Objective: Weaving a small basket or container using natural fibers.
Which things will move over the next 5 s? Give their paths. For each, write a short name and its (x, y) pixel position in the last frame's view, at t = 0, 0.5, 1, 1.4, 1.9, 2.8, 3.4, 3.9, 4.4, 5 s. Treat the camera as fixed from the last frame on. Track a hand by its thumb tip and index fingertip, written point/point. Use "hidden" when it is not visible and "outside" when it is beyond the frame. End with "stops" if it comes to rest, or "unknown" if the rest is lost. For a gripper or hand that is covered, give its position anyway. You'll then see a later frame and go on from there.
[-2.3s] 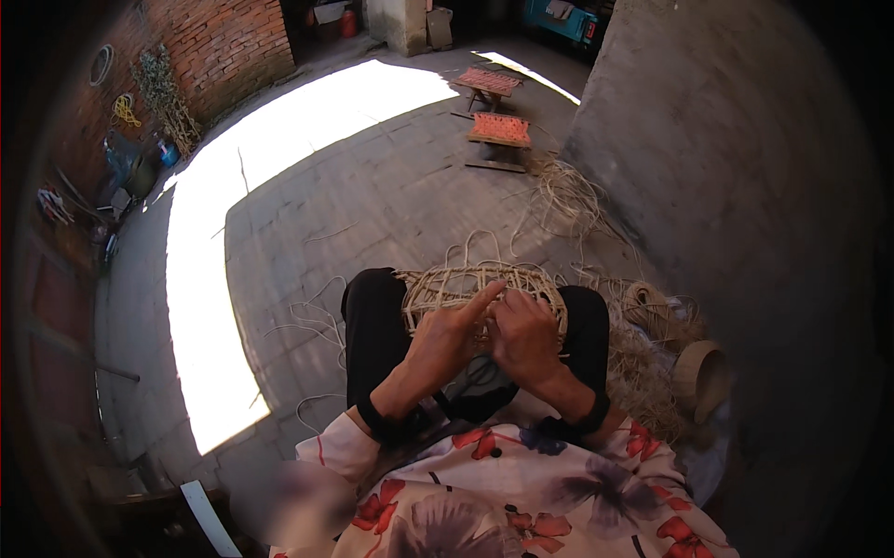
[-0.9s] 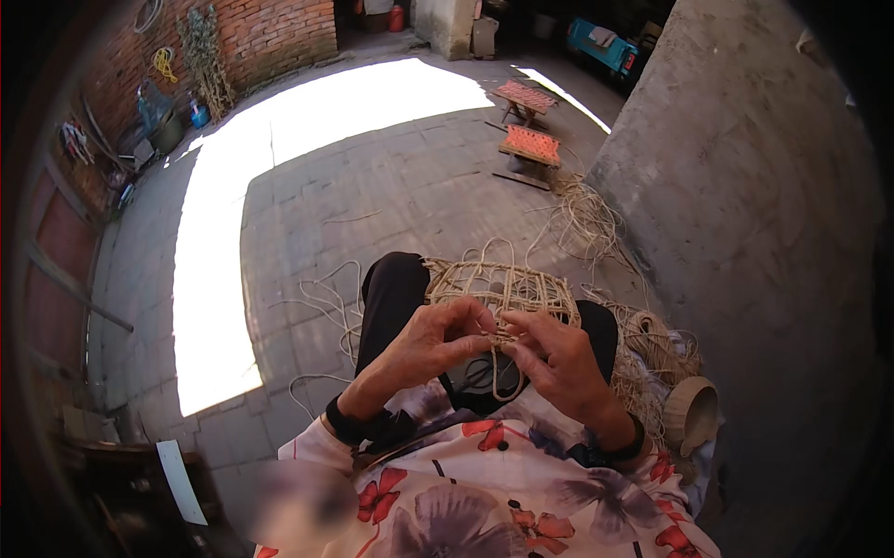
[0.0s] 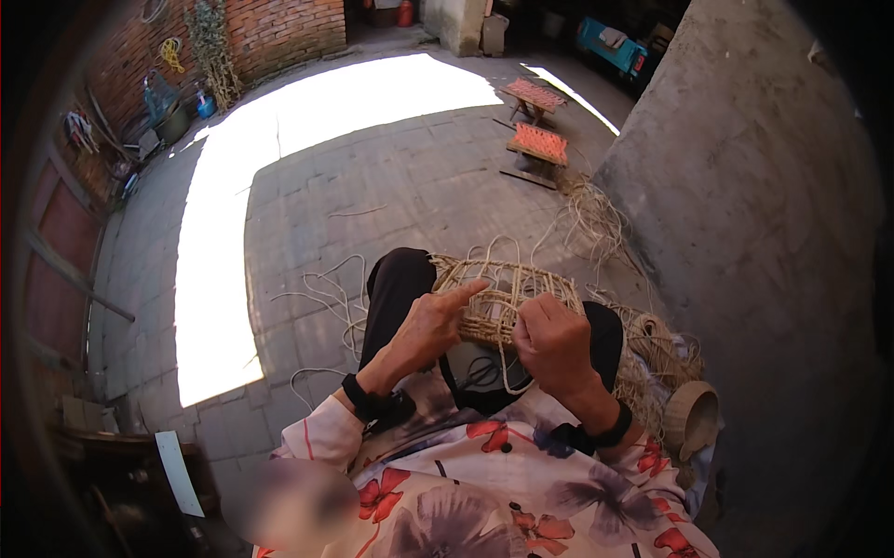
partly woven fiber basket: (504, 300) (504, 300) (515, 303) (514, 306) (517, 302) (540, 299) (527, 297) (519, 298) (527, 290) (527, 290)
short tan fiber cord: (514, 389) (519, 391) (469, 321) (385, 333) (374, 324) (378, 314) (380, 307) (448, 317) (474, 345) (533, 375)
left hand: (457, 317)/(484, 280) (472, 312)/(498, 289) (393, 317)/(406, 305) (308, 343)/(317, 340) (454, 331)/(471, 314) (492, 315)/(491, 311) (477, 325)/(468, 323) (444, 318)/(433, 321) (461, 339)/(466, 329) (522, 339)/(511, 333)
right hand: (521, 319)/(528, 321) (530, 315)/(535, 315) (543, 341)/(541, 316) (557, 334)/(552, 325) (526, 341)/(514, 329) (595, 335)/(586, 321) (577, 327)/(562, 316) (575, 323)/(566, 311) (499, 341)/(492, 322) (528, 336)/(526, 323)

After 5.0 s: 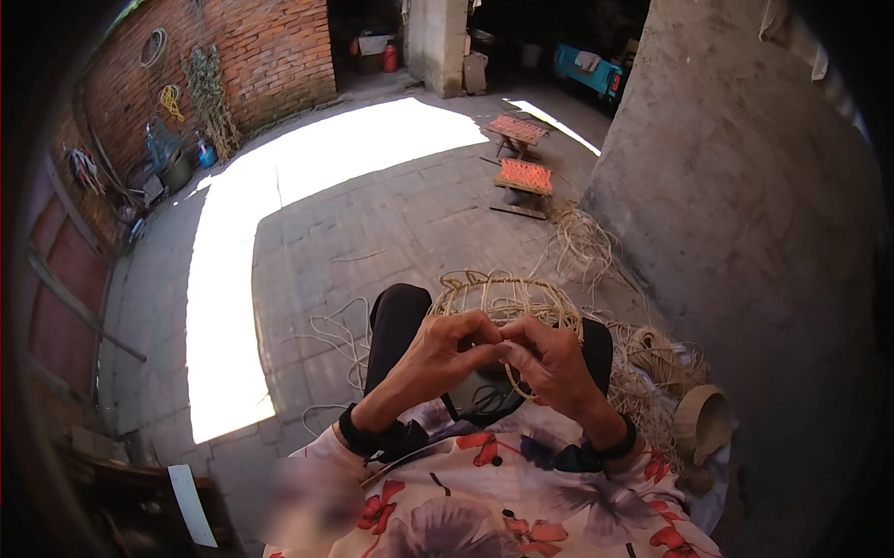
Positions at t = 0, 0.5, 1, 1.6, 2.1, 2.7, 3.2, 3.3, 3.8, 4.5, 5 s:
short tan fiber cord: (514, 384) (516, 371) (506, 375) (461, 319) (509, 315) (483, 314) (462, 313) (411, 322) (479, 314) hidden hidden
left hand: (501, 352)/(492, 348) (472, 337)/(486, 308) (473, 334)/(494, 294) (440, 327)/(440, 295) (469, 340)/(484, 307) (457, 322)/(475, 283) (425, 321)/(430, 296) (386, 327)/(387, 307) (434, 325)/(451, 307) (423, 316)/(434, 302) (460, 322)/(474, 307)
right hand: (506, 349)/(503, 337) (530, 331)/(533, 328) (501, 332)/(504, 324) (476, 331)/(472, 324) (527, 319)/(524, 319) (488, 326)/(490, 315) (506, 319)/(509, 305) (537, 313)/(539, 299) (539, 331)/(529, 317) (573, 339)/(563, 329) (578, 339)/(570, 330)

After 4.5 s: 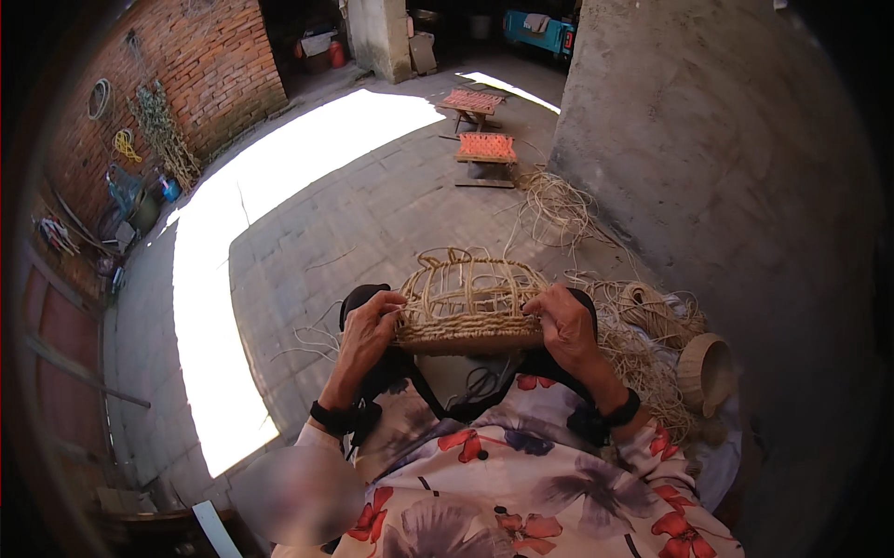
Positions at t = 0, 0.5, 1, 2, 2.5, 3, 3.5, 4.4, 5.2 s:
left hand: (390, 315)/(399, 299) (426, 316)/(439, 298) (472, 338)/(476, 332) (455, 328)/(448, 328) (471, 319)/(487, 282) (471, 317)/(496, 271) (432, 312)/(451, 284) (392, 323)/(401, 314) (436, 316)/(459, 277)
right hand: (550, 314)/(537, 306) (557, 312)/(547, 304) (548, 329)/(536, 318) (478, 341)/(477, 332) (510, 320)/(515, 320) (491, 317)/(497, 318) (523, 307)/(525, 295) (493, 318)/(485, 308) (471, 316)/(475, 311)

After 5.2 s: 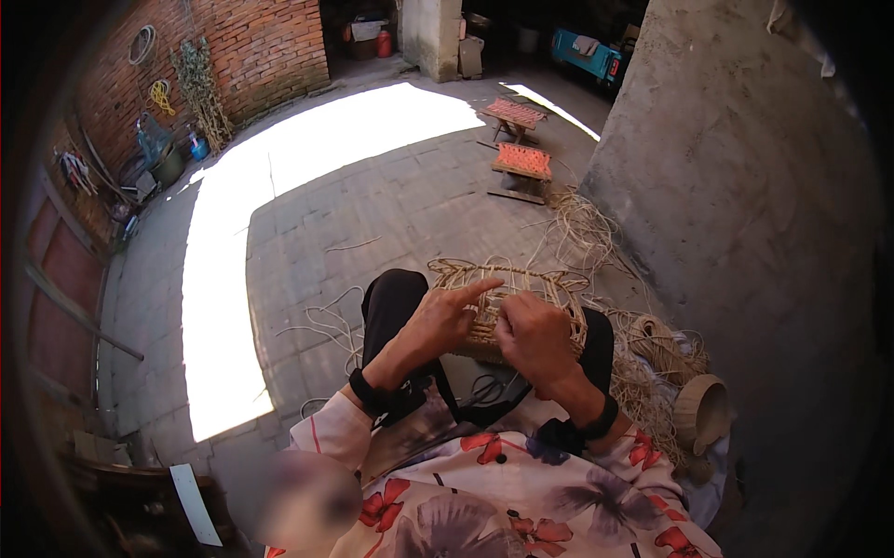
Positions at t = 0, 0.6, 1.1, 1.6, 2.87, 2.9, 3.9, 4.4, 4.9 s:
partly woven fiber basket: (503, 307) (498, 310) (490, 313) (501, 311) (500, 311) (502, 313) (486, 320) (505, 316) (499, 312)
long tan fiber cord: hidden hidden hidden hidden hidden hidden hidden (650, 263) (614, 345)
left hand: (468, 316)/(497, 281) (441, 318)/(451, 306) (471, 335)/(476, 337) (475, 337)/(492, 327) (467, 331)/(469, 324) (467, 331)/(467, 326) (451, 322)/(440, 322) (483, 314)/(461, 314) (521, 346)/(518, 341)
right hand: (503, 321)/(508, 316) (528, 325)/(520, 315) (544, 328)/(536, 314) (549, 341)/(540, 327) (564, 335)/(555, 322) (580, 328)/(574, 317) (584, 416)/(580, 416) (612, 351)/(613, 342) (524, 388)/(530, 380)

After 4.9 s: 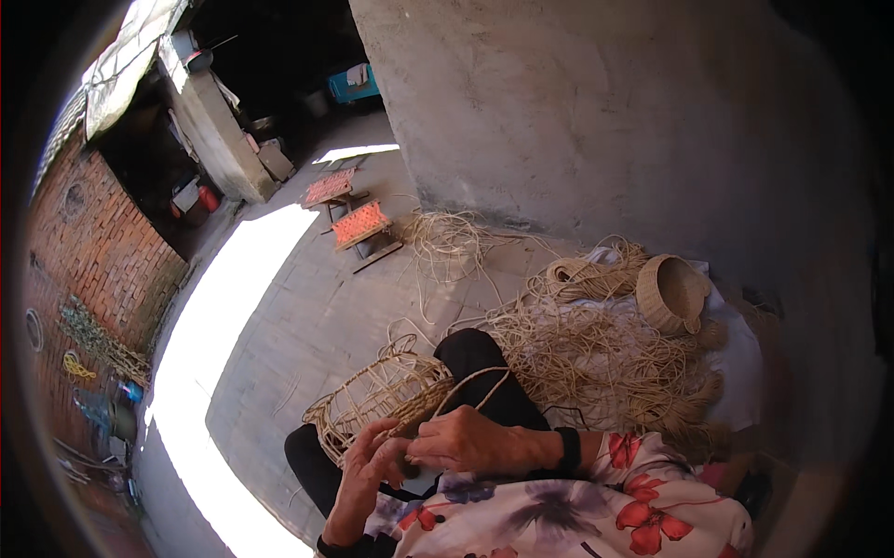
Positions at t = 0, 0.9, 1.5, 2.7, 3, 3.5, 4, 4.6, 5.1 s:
partly woven fiber basket: (380, 398) (380, 398) (380, 398) (380, 398) (381, 408) stops
long tan fiber cord: (482, 371) (363, 436) (357, 431) (379, 462) (397, 446) (349, 521) (339, 527) (394, 461) (386, 457)
left hand: (392, 438)/(397, 429) (198, 502)/(194, 499) (301, 466)/(306, 466) (366, 482)/(350, 453) (343, 444)/(353, 435) (401, 419)/(412, 412) (411, 429)/(412, 420) (387, 474)/(401, 475) (345, 461)/(343, 456)
right hand: (422, 465)/(422, 457) (481, 369)/(485, 370) (431, 413)/(432, 408) (404, 450)/(403, 444) (416, 408)/(421, 404) (466, 382)/(463, 377) (450, 388)/(444, 378) (432, 465)/(421, 459) (431, 451)/(425, 445)

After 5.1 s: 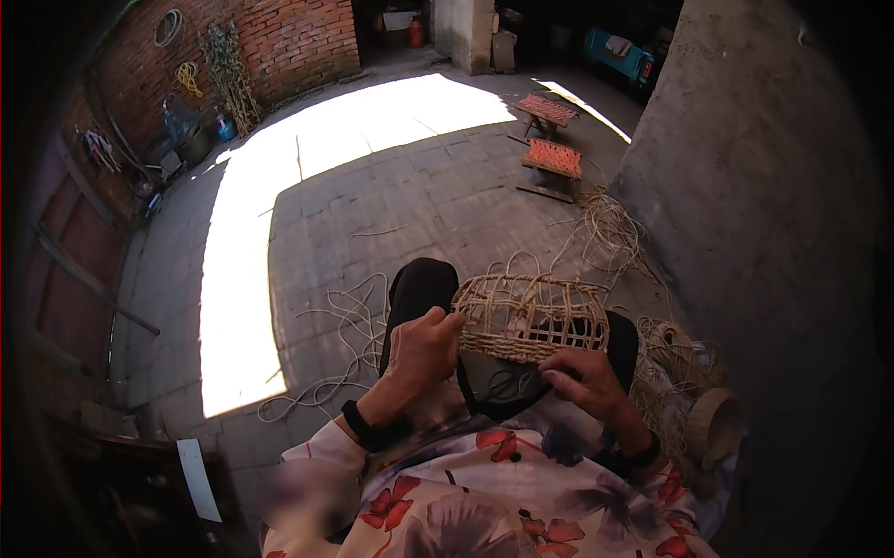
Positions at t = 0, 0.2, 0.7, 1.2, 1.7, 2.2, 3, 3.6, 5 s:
long tan fiber cord: (503, 354) (501, 347) (480, 322) (465, 315) (493, 321) (416, 335) (463, 323) (434, 309) (423, 311)
left hand: (457, 329)/(460, 323) (462, 327)/(467, 318) (471, 332)/(481, 309) (459, 324)/(471, 298) (471, 325)/(476, 318) (493, 330)/(500, 323) (484, 303)/(486, 280) (495, 337)/(493, 334) (511, 325)/(517, 319)
right hand: (548, 380)/(546, 371) (544, 372)/(542, 365) (501, 326)/(499, 318) (476, 339)/(480, 330) (549, 320)/(549, 307) (532, 337)/(532, 327) (514, 337)/(519, 332) (555, 325)/(554, 322) (544, 333)/(546, 321)

